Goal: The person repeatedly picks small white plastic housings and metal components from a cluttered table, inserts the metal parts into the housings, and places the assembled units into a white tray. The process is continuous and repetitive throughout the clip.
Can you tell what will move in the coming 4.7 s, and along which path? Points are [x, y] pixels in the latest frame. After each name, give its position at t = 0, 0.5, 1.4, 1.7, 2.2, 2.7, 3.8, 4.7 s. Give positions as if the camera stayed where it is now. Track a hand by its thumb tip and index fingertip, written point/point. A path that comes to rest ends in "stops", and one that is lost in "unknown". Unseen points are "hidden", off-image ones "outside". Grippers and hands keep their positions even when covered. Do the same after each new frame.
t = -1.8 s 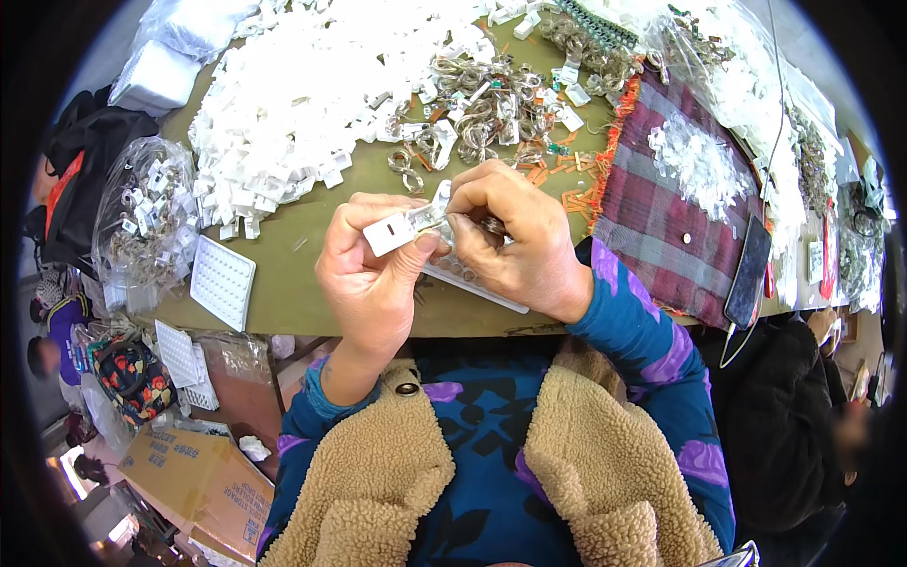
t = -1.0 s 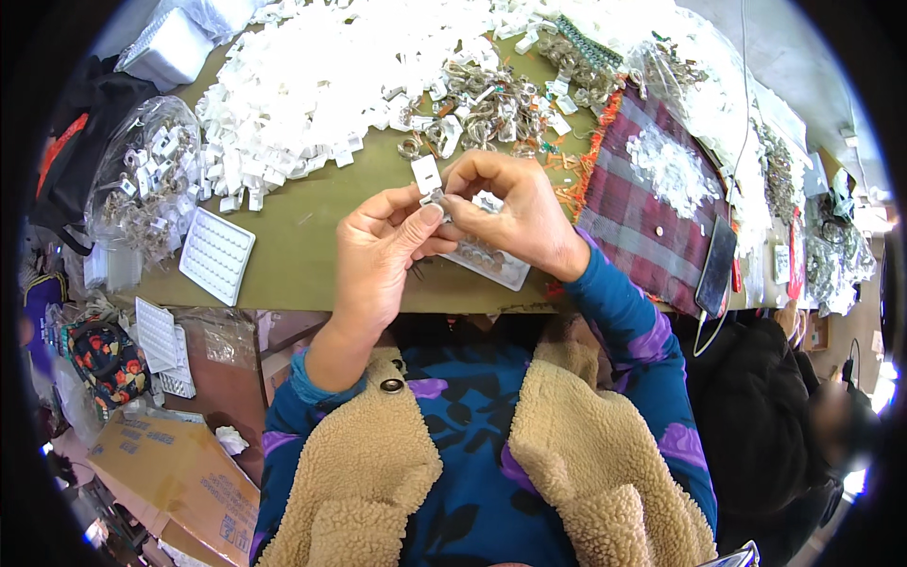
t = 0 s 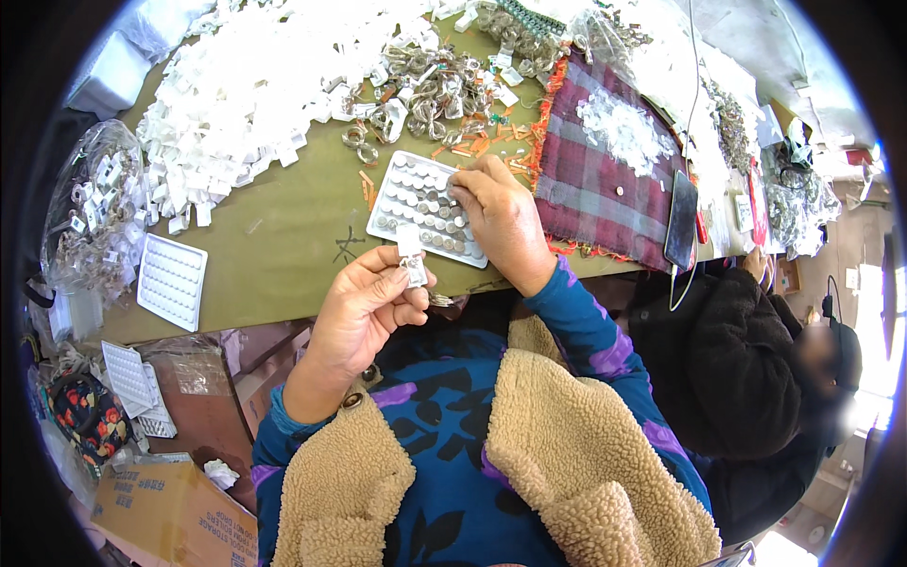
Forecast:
white plastic housing with coiled wire: [411, 257] [412, 252] [404, 258] [405, 258] [390, 254] [395, 262] [402, 261] [411, 273]
left hand: [398, 268]/[416, 257] [397, 263]/[415, 251] [383, 274]/[403, 252] [393, 275]/[404, 257] [383, 261]/[396, 248] [390, 271]/[403, 254] [381, 261]/[398, 248] [406, 281]/[414, 276]
right hand: [459, 191]/[455, 178] [462, 205]/[455, 194] [424, 270]/[406, 247] [424, 274]/[412, 257] [474, 264]/[480, 226] [463, 257]/[458, 237] [414, 255]/[411, 241] [435, 257]/[431, 238]

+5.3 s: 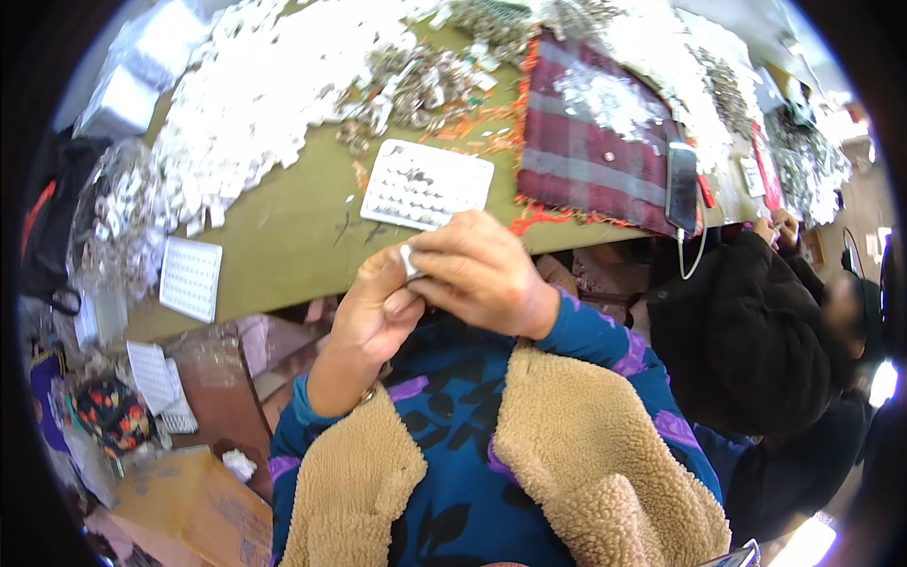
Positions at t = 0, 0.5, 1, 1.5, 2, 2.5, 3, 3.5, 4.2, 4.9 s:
white plastic housing with coiled wire: [410, 262] [369, 255] [380, 248] [383, 248] [383, 247] [399, 244] [391, 267] [398, 258] [335, 284] [351, 265]
white hinged plastic housing: hidden hidden hidden hidden hidden hidden hidden hidden [378, 108] [345, 233]
left hand: [384, 253]/[411, 257] [351, 247]/[369, 238] [362, 238]/[375, 233] [364, 237]/[379, 231] [365, 235]/[381, 231] [376, 242]/[393, 226] [371, 261]/[389, 245] [379, 254]/[396, 241] [319, 248]/[338, 258] [326, 229]/[370, 231]
right hand: [422, 284]/[421, 262] [576, 182]/[580, 176] [606, 147]/[604, 137] [587, 149]/[573, 133] [596, 150]/[597, 145] [526, 182]/[521, 177] [411, 261]/[404, 252] [424, 252]/[417, 243] [406, 127]/[392, 126] [387, 222]/[378, 209]

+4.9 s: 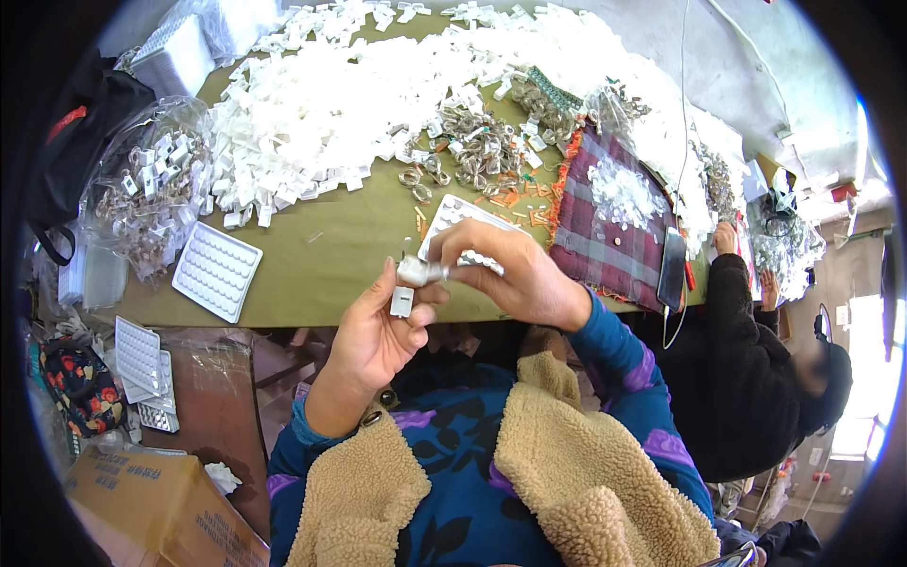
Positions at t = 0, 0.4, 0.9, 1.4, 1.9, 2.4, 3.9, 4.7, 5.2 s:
white plastic housing with coiled wire: [402, 301] [394, 296] [383, 290] [353, 268] [372, 285] [376, 292] [375, 284] [363, 283] [377, 298]
white hinged plastic housing: [417, 271] [475, 377] [398, 280] [378, 256] [395, 274] [400, 282] [396, 272] [384, 269] [397, 280]
coiled wire bundle: hidden hidden [432, 169] [427, 205] [431, 234] [435, 264] hidden hidden hidden
coiled wire with green circuit board: hidden hidden hidden hidden hidden hidden [450, 144] [438, 245] [439, 308]
left hand: [383, 262]/[428, 273] [457, 379]/[486, 372] [389, 286]/[412, 273] [387, 260]/[388, 247] [404, 283]/[407, 271] [409, 284]/[411, 276] [404, 273]/[398, 262] [396, 274]/[392, 261] [414, 290]/[407, 276]
right hand: [457, 270]/[454, 257] [493, 335]/[478, 333] [437, 161]/[436, 157] [438, 209]/[431, 194] [448, 269]/[442, 256] [454, 264]/[445, 252] [454, 140]/[461, 134] [439, 258]/[452, 236] [433, 284]/[427, 292]

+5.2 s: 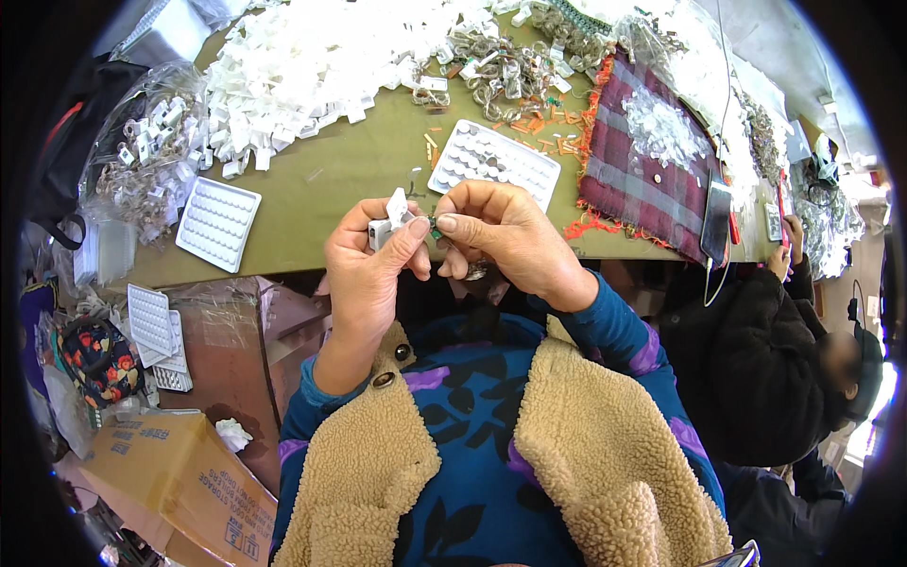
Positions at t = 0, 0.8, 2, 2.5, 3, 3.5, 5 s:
white plastic housing with coiled wire: [378, 234] [381, 241] [388, 246] [385, 254] [400, 253] [412, 253] [401, 217]
white hinged plastic housing: [401, 213] [402, 227] [419, 214] [414, 240] [410, 237] [443, 224] [426, 191]
coiled wire with green circuit board: [451, 244] [467, 247] [433, 225] [446, 253] [444, 249] hidden [462, 226]
left hand: [420, 222]/[414, 208] [404, 236]/[408, 217] [411, 238]/[416, 218] [427, 251]/[413, 234] [408, 244]/[422, 225] [432, 241]/[445, 227] [418, 203]/[430, 188]
right hand: [442, 216]/[437, 226] [474, 231]/[464, 237] [433, 257]/[434, 229] [454, 262]/[460, 247] [447, 253]/[445, 254] [457, 250]/[455, 239] [529, 192]/[519, 183]

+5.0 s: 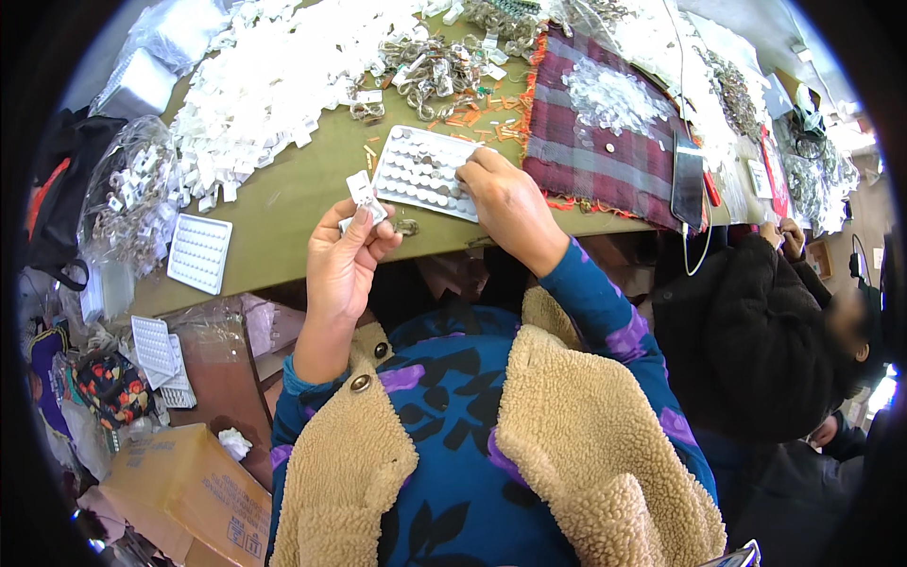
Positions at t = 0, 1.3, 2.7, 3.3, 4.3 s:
white plastic housing with coiled wire: [347, 225] hidden [348, 249] [382, 233] [360, 261]
white hinged plastic housing: [367, 198] [495, 227] [370, 230] [406, 215] [382, 241]
coiled wire with green circuit board: [405, 225] [514, 275] [413, 262] [438, 237] [409, 278]
left hand: [359, 211]/[372, 195] [464, 232]/[486, 215] [369, 238]/[383, 226] [397, 218]/[414, 207] [387, 251]/[395, 246]
right hand: [474, 183]/[463, 176] [532, 266]/[539, 253] [462, 214]/[455, 186] [462, 207]/[461, 195] [388, 236]/[389, 222]

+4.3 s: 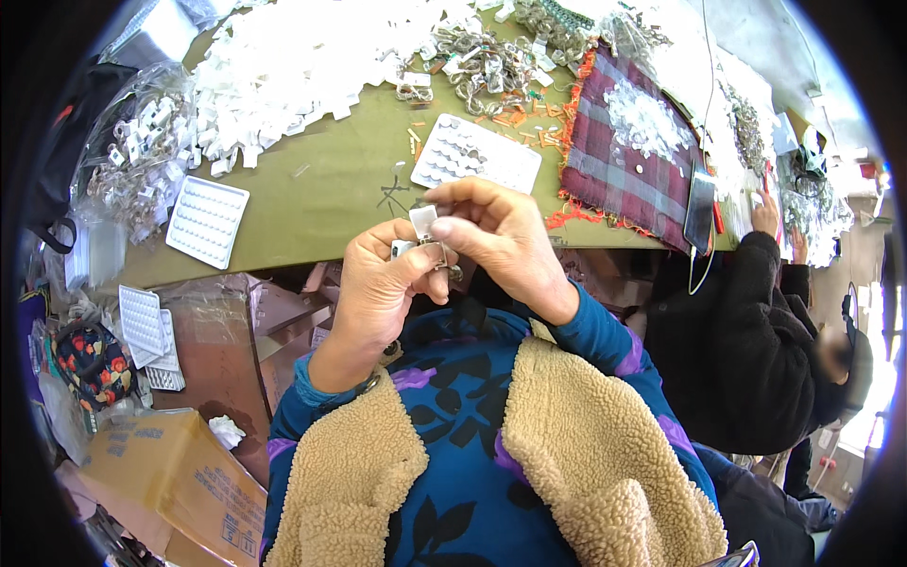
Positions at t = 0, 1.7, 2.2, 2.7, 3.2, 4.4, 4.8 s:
white plastic housing with coiled wire: [401, 249] [451, 241] [416, 247] [432, 247] hidden hidden [391, 226]
white hinged plastic housing: [427, 231] [488, 235] [456, 240] [470, 243] [409, 213] [399, 208] [436, 209]
coiled wire with green circuit board: [452, 272] [507, 256] [471, 268] hidden hidden hidden hidden
coiled wire bundle: hidden hidden hidden hidden hidden [455, 66] [480, 160]
left hand: [433, 242]/[439, 238] [467, 225]/[490, 215] [432, 232]/[458, 220] [456, 236]/[470, 227] [395, 207]/[419, 203] [393, 178]/[410, 167] [435, 210]/[440, 208]
right hand: [437, 227]/[434, 212] [536, 221]/[537, 216] [480, 230]/[479, 225] [487, 243]/[491, 236] [461, 141]/[461, 134] [456, 64]/[456, 66] [476, 171]/[481, 153]

